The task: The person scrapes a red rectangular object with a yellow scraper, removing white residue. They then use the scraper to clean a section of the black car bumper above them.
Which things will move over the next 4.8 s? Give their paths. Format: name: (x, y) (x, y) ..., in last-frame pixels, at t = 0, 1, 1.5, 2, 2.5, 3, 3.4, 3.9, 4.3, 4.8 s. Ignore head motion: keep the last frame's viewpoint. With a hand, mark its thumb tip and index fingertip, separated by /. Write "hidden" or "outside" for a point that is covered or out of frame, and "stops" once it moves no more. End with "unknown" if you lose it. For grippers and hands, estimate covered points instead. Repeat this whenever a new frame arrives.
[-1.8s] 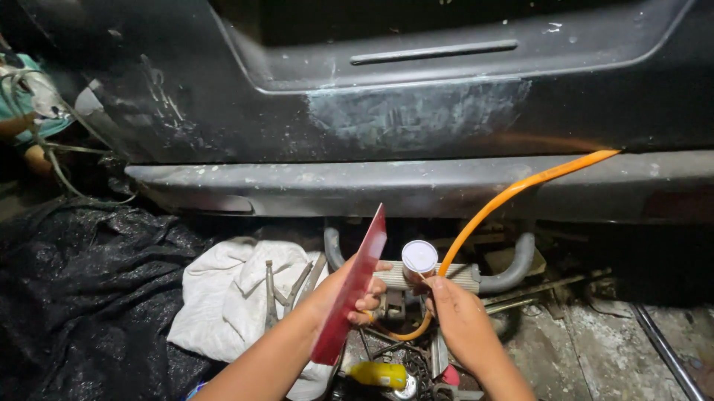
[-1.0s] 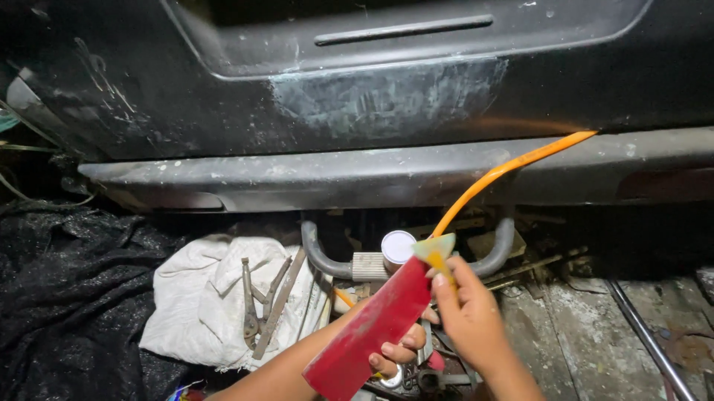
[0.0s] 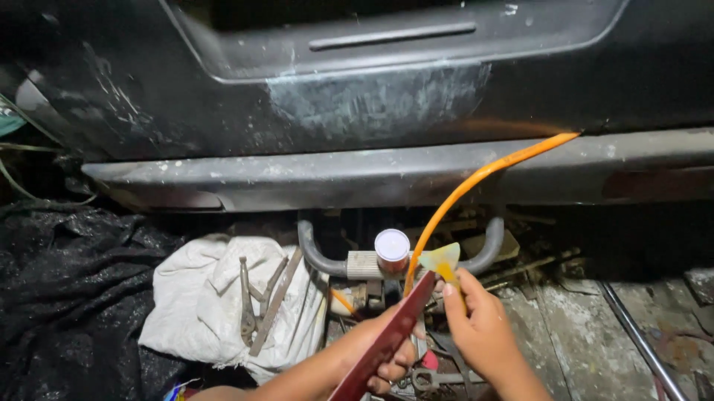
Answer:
red rectangular plastic sheet: (385, 342) (379, 336) (378, 330) (376, 297) (365, 287) (352, 270) (358, 280) (368, 294) (388, 334) (368, 356)
yellow plastic scraper: (445, 268) (432, 270) (445, 267) (435, 278) (441, 271) (424, 296) (423, 299) (418, 302) (426, 288) (424, 284)
left hand: (408, 290)/(420, 332) (398, 294)/(405, 341) (387, 290)/(389, 314) (370, 277)/(370, 271) (357, 267)/(363, 271) (351, 265)/(360, 265) (363, 280)/(367, 272) (374, 292)/(378, 289) (393, 325)/(393, 324) (375, 335)/(379, 327)
right hand: (444, 286)/(440, 297) (430, 290)/(421, 299) (440, 287)/(434, 306) (441, 293)/(426, 306) (440, 288)/(450, 317) (426, 301)/(447, 330) (425, 306)/(442, 335) (421, 307)/(429, 336) (430, 296)/(432, 326) (428, 297)/(419, 319)

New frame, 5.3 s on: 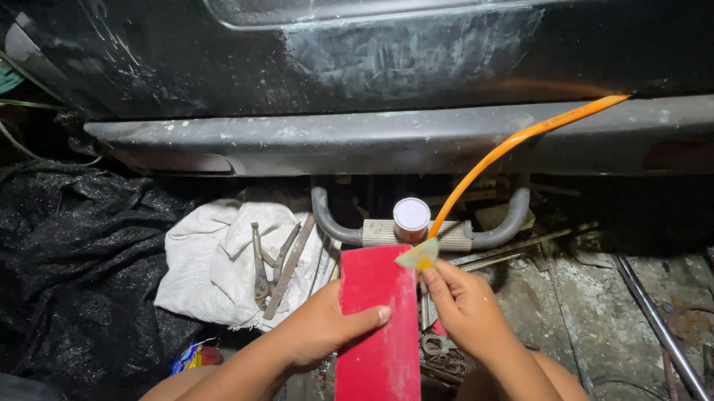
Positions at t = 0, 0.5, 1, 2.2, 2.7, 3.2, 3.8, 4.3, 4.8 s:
red rectangular plastic sheet: (379, 333) (379, 331) (333, 242) (314, 215) (339, 222) (402, 295) (394, 297) (395, 311) (329, 235)
yellow plastic scraper: (423, 261) (423, 258) (430, 260) (438, 260) (434, 266) (438, 268) (429, 252) (427, 253) (463, 258)
left hand: (388, 311)/(389, 306) (389, 308)/(390, 302) (316, 212)/(321, 212) (366, 253)/(363, 245) (386, 267)/(376, 282) (410, 348)/(429, 328) (391, 324)/(415, 292) (393, 330)/(412, 297) (367, 281)/(367, 259)
right hand: (428, 272)/(421, 291) (426, 269)/(417, 286) (435, 275)/(437, 295) (444, 267)/(430, 288) (436, 273)/(439, 306) (441, 274)/(436, 298) (438, 269)/(430, 230) (439, 275)/(429, 236) (474, 273)/(455, 281)

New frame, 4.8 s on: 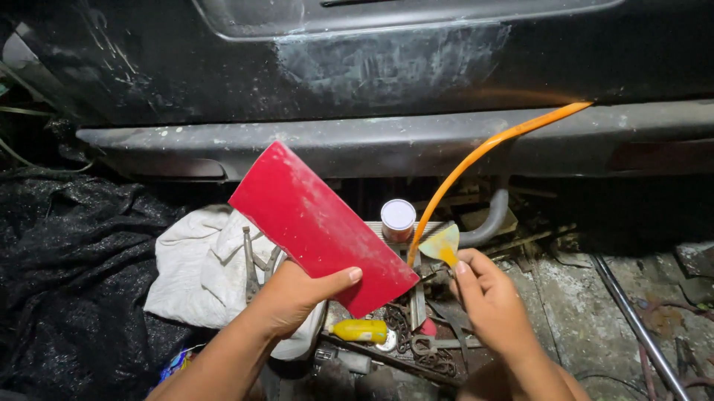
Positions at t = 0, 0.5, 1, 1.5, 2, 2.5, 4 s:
red rectangular plastic sheet: (320, 231) (349, 247) (383, 298) (360, 264) (370, 262) (404, 311) (384, 300)
yellow plastic scraper: (446, 252) (410, 299) (429, 295) (451, 244) (417, 266) (461, 243) (436, 287)
left hand: (356, 272)/(356, 253) (369, 284)/(366, 259) (394, 339)/(398, 305) (366, 278)/(371, 275) (381, 280)/(382, 273) (398, 334)/(409, 323) (394, 307)/(397, 290)
right hand: (457, 265)/(440, 274) (416, 298)/(420, 328) (430, 288)/(444, 326) (457, 249)/(447, 283) (426, 271)/(427, 299) (468, 253)/(464, 289) (444, 287)/(447, 319)

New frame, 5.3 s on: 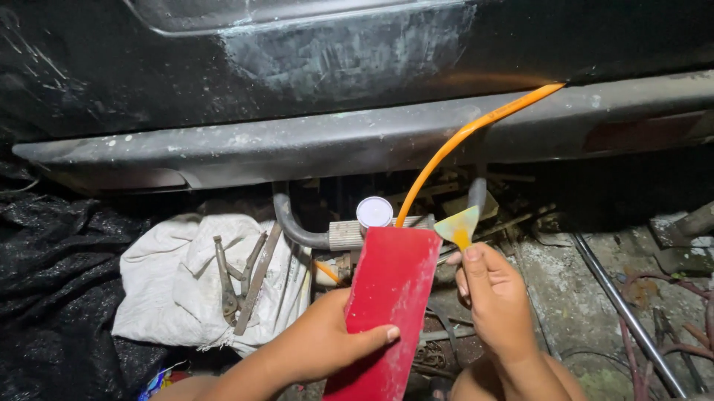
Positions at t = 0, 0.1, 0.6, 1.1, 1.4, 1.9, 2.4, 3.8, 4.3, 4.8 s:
red rectangular plastic sheet: (386, 319) (387, 322) (368, 328) (338, 318) (293, 259) (281, 228) (311, 252) (384, 323) (367, 331) (354, 321)
yellow plastic scraper: (461, 234) (461, 235) (434, 246) (412, 255) (375, 292) (399, 271) (395, 278) (461, 234) (432, 240) (402, 277)
left hand: (394, 330)/(394, 322) (396, 336)/(393, 327) (377, 346)/(382, 334) (347, 326)/(362, 311) (295, 251)/(301, 244) (296, 235)/(302, 233) (330, 264)/(337, 266) (392, 327)/(395, 322) (374, 338)/(385, 331) (360, 314)/(380, 303)
right hand: (470, 251)/(447, 266) (468, 253)/(446, 263) (443, 264)/(429, 272) (418, 270)/(408, 288) (388, 299)/(404, 320) (411, 282)/(415, 305) (407, 286)/(428, 313) (465, 251)/(451, 279) (435, 257)/(426, 284) (406, 289)/(409, 315)

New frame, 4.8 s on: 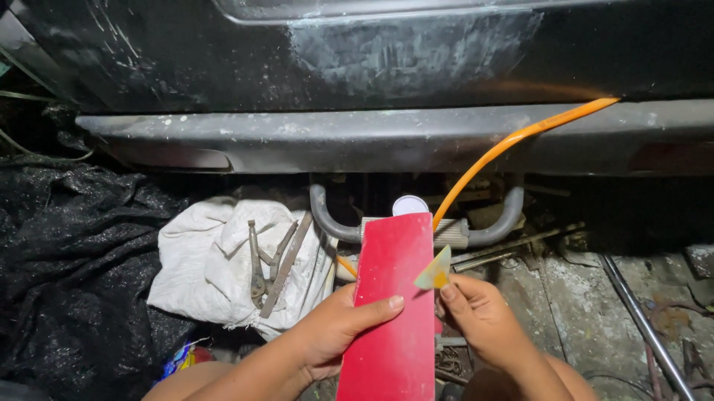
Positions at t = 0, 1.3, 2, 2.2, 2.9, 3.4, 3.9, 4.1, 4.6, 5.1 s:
red rectangular plastic sheet: (392, 312) (389, 302) (374, 284) (376, 286) (410, 326) (400, 299) (356, 258) (317, 228) (337, 242) (483, 367)
yellow plastic scraper: (438, 275) (440, 256) (435, 249) (446, 264) (486, 242) (454, 249) (426, 299) (432, 281) (421, 273) (462, 246)
left hand: (401, 305)/(417, 298) (397, 288)/(408, 286) (380, 277)/(384, 270) (385, 288)/(383, 275) (414, 339)/(401, 332) (411, 302)/(411, 292) (356, 246)/(356, 246) (339, 236)/(335, 244) (364, 262)/(361, 264) (460, 391)/(455, 390)
right hand: (443, 287)/(443, 314) (446, 276)/(439, 240) (452, 265)/(433, 280) (462, 269)/(455, 292) (499, 255)/(485, 277) (461, 273)/(447, 295) (448, 300)/(451, 336) (449, 285)/(465, 316) (434, 280)/(462, 310) (477, 258)/(476, 303)

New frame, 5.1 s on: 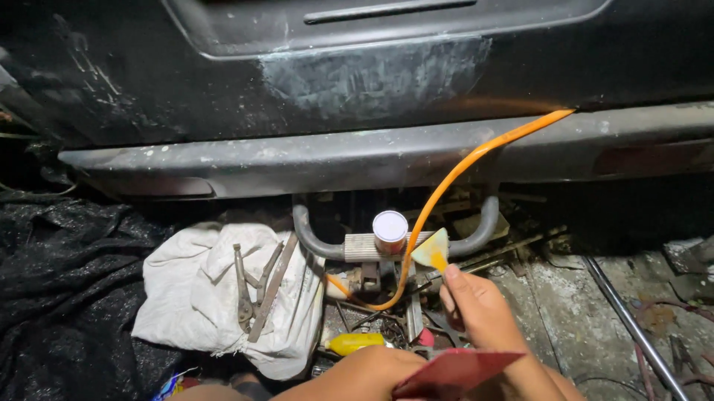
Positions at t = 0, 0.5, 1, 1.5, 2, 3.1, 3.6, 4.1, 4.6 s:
red rectangular plastic sheet: (457, 374) (394, 320) (346, 300) (370, 314) (378, 319) (362, 335) (345, 317) (355, 316) (371, 304)
yellow plastic scraper: (436, 256) (431, 264) (419, 262) (435, 289) (439, 293) (425, 296) (400, 283) (407, 281) (421, 275)
left hand: (435, 400)/(432, 399) (401, 324)/(408, 312) (348, 293)/(360, 285) (374, 320)/(389, 308) (387, 333)/(393, 314) (367, 360)/(369, 336) (354, 330)/(354, 319) (363, 328)/(362, 329) (376, 327)/(379, 320)
right hand: (451, 267)/(453, 312) (449, 275)/(429, 265) (440, 276)/(419, 292) (455, 286)/(474, 342) (457, 289)/(472, 340) (440, 291)/(451, 342) (420, 287)/(426, 331) (427, 282)/(428, 327) (440, 282)/(437, 328)

